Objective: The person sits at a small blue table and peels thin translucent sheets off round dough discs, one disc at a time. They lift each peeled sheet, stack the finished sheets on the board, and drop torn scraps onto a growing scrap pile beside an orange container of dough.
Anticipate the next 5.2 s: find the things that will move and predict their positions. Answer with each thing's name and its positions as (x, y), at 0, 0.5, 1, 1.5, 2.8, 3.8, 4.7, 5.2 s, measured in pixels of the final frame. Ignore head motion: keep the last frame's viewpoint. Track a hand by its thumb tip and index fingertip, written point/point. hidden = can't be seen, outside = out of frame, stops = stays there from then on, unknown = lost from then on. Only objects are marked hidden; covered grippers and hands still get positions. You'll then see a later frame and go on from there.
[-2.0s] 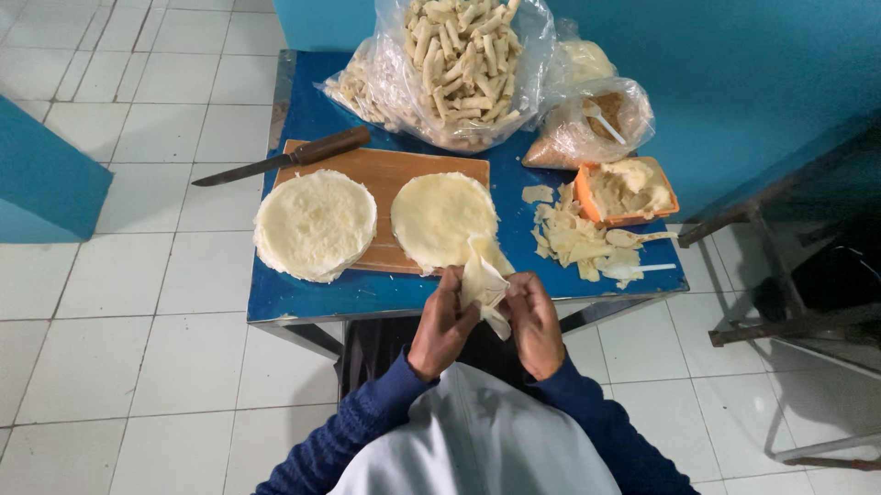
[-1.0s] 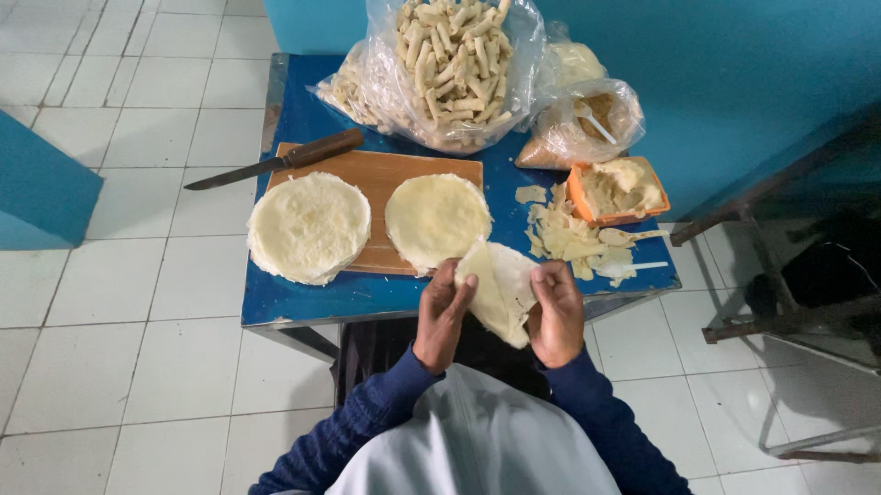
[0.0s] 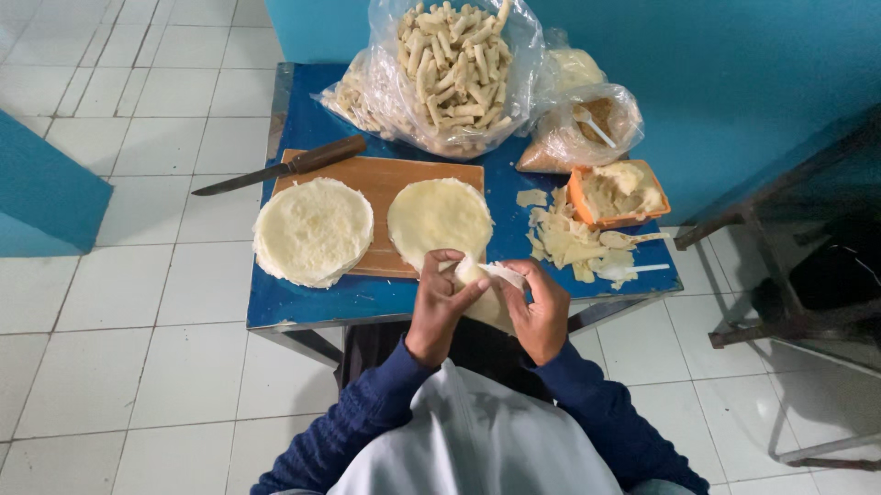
thin translucent dough sheet: hidden (480, 294) (485, 282) (518, 260) (435, 222) stops
thin translucent dough sheet: (486, 292) (467, 293) (409, 280) (327, 287) (395, 285) (439, 296) (443, 303) (440, 305)
left hand: (482, 285)/(462, 260) (446, 267)/(447, 262) (356, 257)/(359, 253) (253, 284)/(259, 285) (380, 296)/(379, 268) (416, 288)/(407, 261) (438, 289)/(430, 287) (440, 296)/(432, 296)
right hand: (503, 278)/(509, 269) (514, 288)/(498, 271) (531, 274)/(511, 265) (565, 245)/(549, 234) (421, 293)/(418, 267) (444, 281)/(444, 274) (452, 284)/(451, 289) (450, 292)/(450, 288)

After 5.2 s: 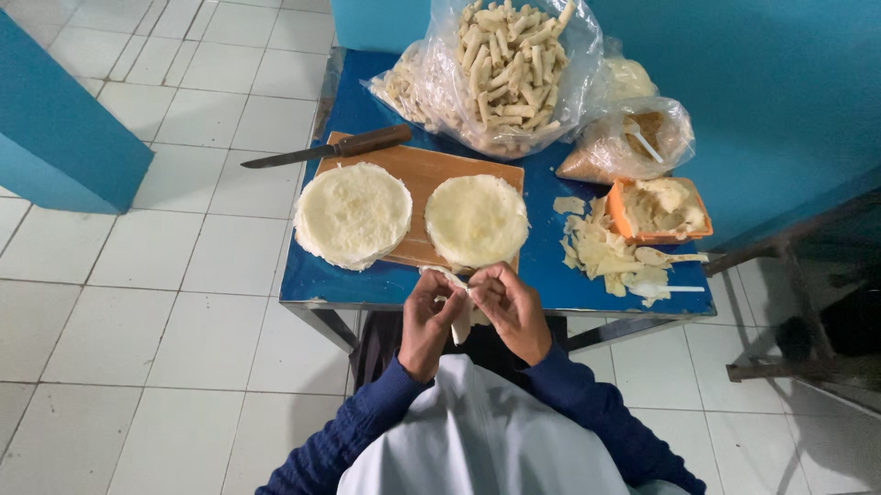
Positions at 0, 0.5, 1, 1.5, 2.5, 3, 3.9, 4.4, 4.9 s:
thin translucent dough sheet: (461, 302) (464, 307) (468, 308) (474, 313) (478, 259) (469, 267) (472, 301) (471, 293) (468, 277)
left hand: (462, 293)/(455, 292) (465, 295)/(457, 304) (457, 300)/(446, 299) (449, 311)/(461, 286) (478, 247)/(472, 237) (451, 254)/(440, 238) (455, 264)/(452, 261) (459, 265)/(443, 263) (450, 261)/(446, 256)
right hand: (473, 291)/(473, 287) (475, 293)/(470, 299) (503, 272)/(478, 271) (491, 282)/(490, 281) (490, 245)/(487, 221) (495, 239)/(487, 242) (474, 262)/(476, 258) (490, 262)/(483, 264) (483, 273)/(475, 258)

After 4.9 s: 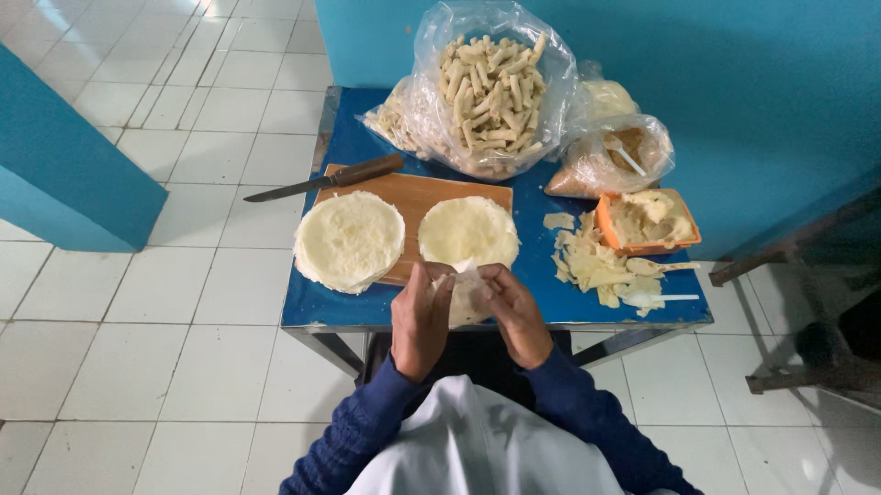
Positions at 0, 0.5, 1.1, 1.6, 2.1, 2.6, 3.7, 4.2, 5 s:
thin translucent dough sheet: hidden hidden hidden hidden hidden (468, 301) (470, 226) (470, 239) hidden
thin translucent dough sheet: (467, 296) (469, 309) (476, 303) (471, 314) (476, 310) (463, 303) (308, 276) (331, 256) (469, 242)
left hand: (448, 281)/(444, 276) (437, 275)/(431, 278) (443, 277)/(442, 266) (448, 271)/(444, 275) (452, 292)/(451, 281) (425, 279)/(422, 276) (265, 256)/(267, 255) (304, 241)/(306, 234) (456, 201)/(454, 196)
right hand: (481, 291)/(473, 277) (484, 288)/(486, 286) (506, 270)/(498, 275) (501, 283)/(479, 280) (474, 294)/(468, 283) (490, 273)/(489, 275) (468, 250)/(455, 227) (455, 284)/(445, 245) (497, 211)/(494, 201)

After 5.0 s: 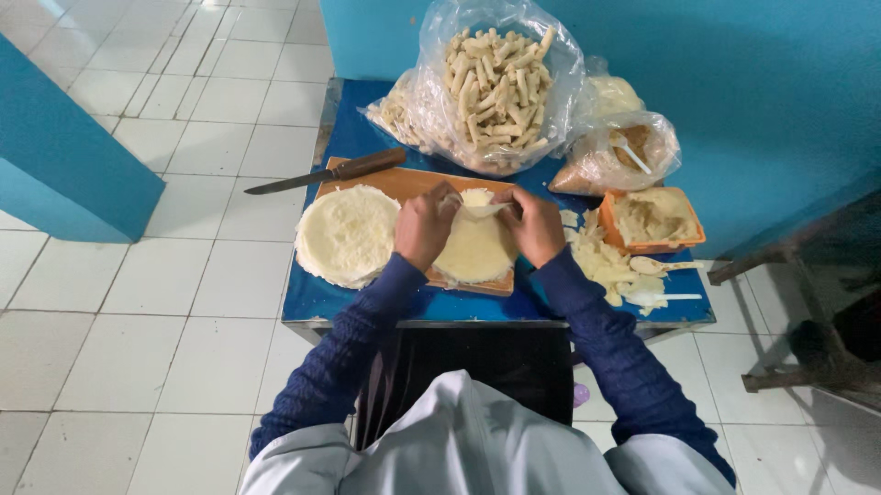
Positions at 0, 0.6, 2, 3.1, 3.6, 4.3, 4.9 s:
stack of round dough sheets: (348, 237) (348, 237) (391, 245) (448, 274) (438, 279) (440, 265) (431, 271)
thin translucent dough sheet: (475, 239) (489, 223) stops
torn translucent dough sheet: hidden hidden hidden (474, 246) (456, 258) (466, 256) (475, 254)
left hand: (458, 197)/(456, 192) (407, 192)/(399, 175) (396, 266)/(379, 230) (410, 271)/(417, 257) (414, 286)/(409, 259) (394, 287)/(392, 252) (381, 268)/(385, 249)
right hand: (498, 207)/(496, 197) (495, 209)/(501, 182) (426, 264)/(426, 256) (487, 226)/(481, 227) (460, 243)/(464, 235) (439, 277)/(464, 238) (460, 269)/(465, 241)

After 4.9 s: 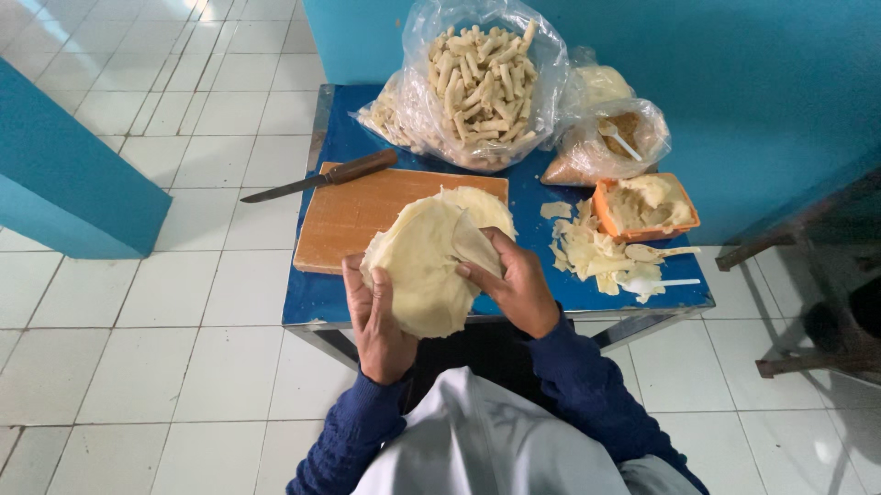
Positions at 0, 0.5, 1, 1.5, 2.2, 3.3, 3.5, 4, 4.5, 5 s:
stack of round dough sheets: (424, 268) (426, 270) (424, 271) (427, 274) (427, 276) (439, 281) (437, 282) (434, 275) stops
left hand: (377, 269)/(381, 250) (377, 268)/(386, 250) (376, 268)/(381, 251) (376, 268)/(382, 247) (377, 280)/(378, 254) (419, 270)/(426, 264) (427, 269)/(432, 257) (412, 269)/(417, 261) (420, 274)/(422, 259) (410, 273)/(417, 257)
right hand: (457, 266)/(461, 238) (453, 276)/(468, 235) (468, 255)/(472, 241) (452, 281)/(453, 265) (481, 259)/(486, 237) (480, 246)/(480, 239) (454, 264)/(461, 233) (486, 228)/(487, 230) (447, 246)/(464, 236) (480, 225)/(485, 225)

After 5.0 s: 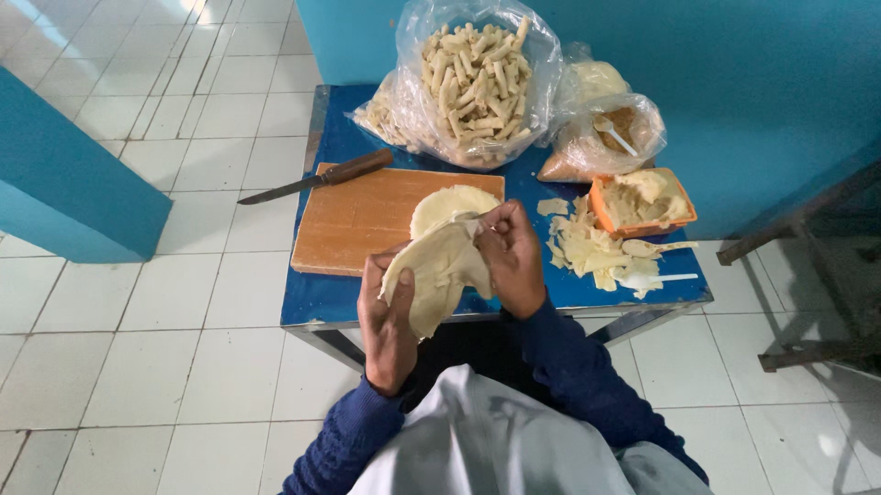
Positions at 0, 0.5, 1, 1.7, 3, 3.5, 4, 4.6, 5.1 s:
stack of round dough sheets: (428, 278) (433, 263) (420, 264) (363, 251) (312, 263) (314, 263) (310, 266) (311, 268) (318, 268)
torn translucent dough sheet: (465, 257) (454, 254) (467, 250) (507, 239) (467, 231) stops
left hand: (408, 272)/(415, 256) (424, 267)/(425, 250) (391, 263)/(397, 257) (330, 263)/(325, 250) (274, 279)/(273, 272) (277, 278)/(274, 273) (274, 282)/(272, 275) (273, 282)/(271, 275) (282, 283)/(278, 275)
right hand: (477, 223)/(482, 223) (457, 217)/(465, 223) (495, 214)/(487, 207) (510, 213)/(508, 214) (499, 253)/(498, 221) (520, 222)/(527, 195) (459, 253)/(462, 249) (451, 255)/(454, 250) (446, 249)/(453, 248)

